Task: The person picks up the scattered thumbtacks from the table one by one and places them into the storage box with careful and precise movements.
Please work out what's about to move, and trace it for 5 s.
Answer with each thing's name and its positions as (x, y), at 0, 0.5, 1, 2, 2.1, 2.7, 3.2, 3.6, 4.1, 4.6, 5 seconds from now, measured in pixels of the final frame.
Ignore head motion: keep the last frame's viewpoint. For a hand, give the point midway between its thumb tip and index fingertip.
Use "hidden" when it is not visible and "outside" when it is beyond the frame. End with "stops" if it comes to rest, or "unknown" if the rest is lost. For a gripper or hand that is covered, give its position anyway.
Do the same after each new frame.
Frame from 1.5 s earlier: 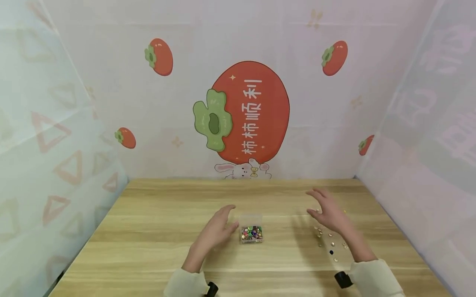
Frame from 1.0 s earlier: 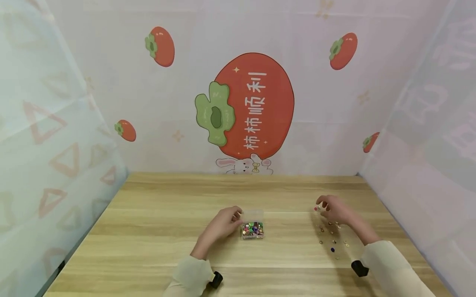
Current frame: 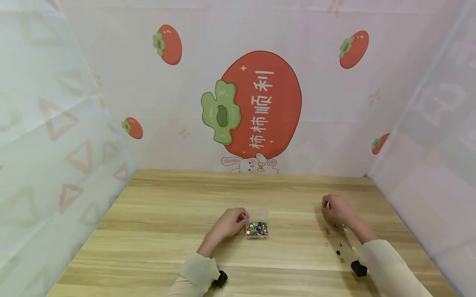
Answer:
pink thumbtack: (324, 209) (315, 210) (299, 210) (273, 219) (270, 222) (263, 226) hidden hidden hidden hidden hidden
right hand: (322, 210) (313, 211) (296, 213) (269, 222) (267, 224) (262, 228) (275, 223) (303, 224) (323, 238) (324, 247) (323, 244)

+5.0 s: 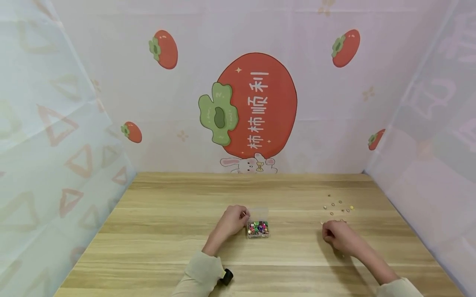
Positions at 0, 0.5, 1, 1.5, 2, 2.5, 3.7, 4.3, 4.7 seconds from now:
gold thumbtack: (324, 238) (317, 229) (302, 224) (286, 222) (273, 224) (264, 229) hidden hidden hidden
right hand: (323, 240) (315, 233) (299, 227) (284, 225) (271, 227) (263, 231) (299, 224) (322, 233) (332, 243)

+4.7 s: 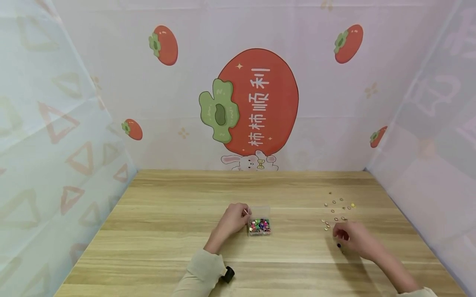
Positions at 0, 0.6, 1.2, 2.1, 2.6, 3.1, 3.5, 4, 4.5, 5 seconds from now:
dark blue thumbtack: (338, 245) (338, 244) (328, 239) (301, 227) (287, 225) (275, 224) (266, 227) stops
right hand: (333, 241) (337, 248) (326, 241) (297, 222) (284, 223) (272, 226) (263, 229) (261, 228) (278, 229) (307, 236)

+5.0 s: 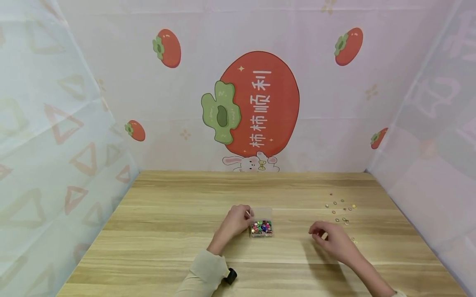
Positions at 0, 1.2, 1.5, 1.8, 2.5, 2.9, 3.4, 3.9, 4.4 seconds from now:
gold thumbtack: hidden (342, 252) (343, 252) (343, 249) (327, 239) (319, 234) (306, 229) (294, 227) (283, 225)
right hand: (308, 236) (340, 255) (341, 254) (342, 250) (324, 242) (317, 237) (303, 232) (291, 228) (279, 226)

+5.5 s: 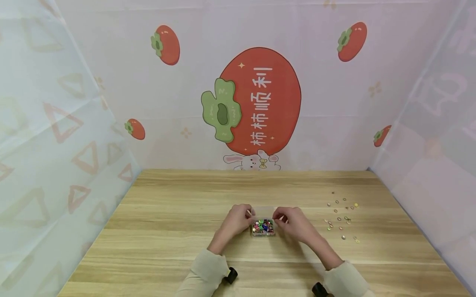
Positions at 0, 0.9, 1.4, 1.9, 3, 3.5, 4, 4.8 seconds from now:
silver thumbtack: (343, 237) (343, 237) (343, 237) (343, 237) (342, 235) (335, 231) (322, 226) (294, 218)
right hand: (272, 222) (309, 227) (332, 233) (342, 239) (340, 237) (334, 233) (320, 228) (292, 221)

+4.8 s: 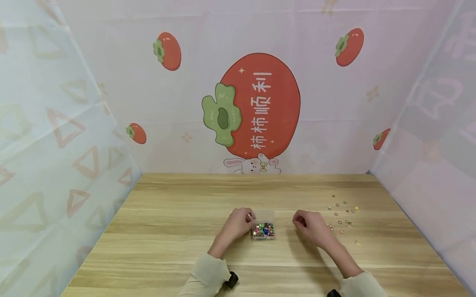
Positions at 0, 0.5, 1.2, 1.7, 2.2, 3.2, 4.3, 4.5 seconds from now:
silver thumbtack: (294, 221) (279, 224) (270, 224) hidden hidden hidden hidden hidden
gold thumbtack: (330, 232) (330, 232) (330, 232) (330, 232) (330, 232) (330, 231) (317, 228) (311, 226)
right hand: (292, 224) (276, 226) (267, 227) (287, 225) (312, 228) (329, 234) (316, 229) (310, 229)

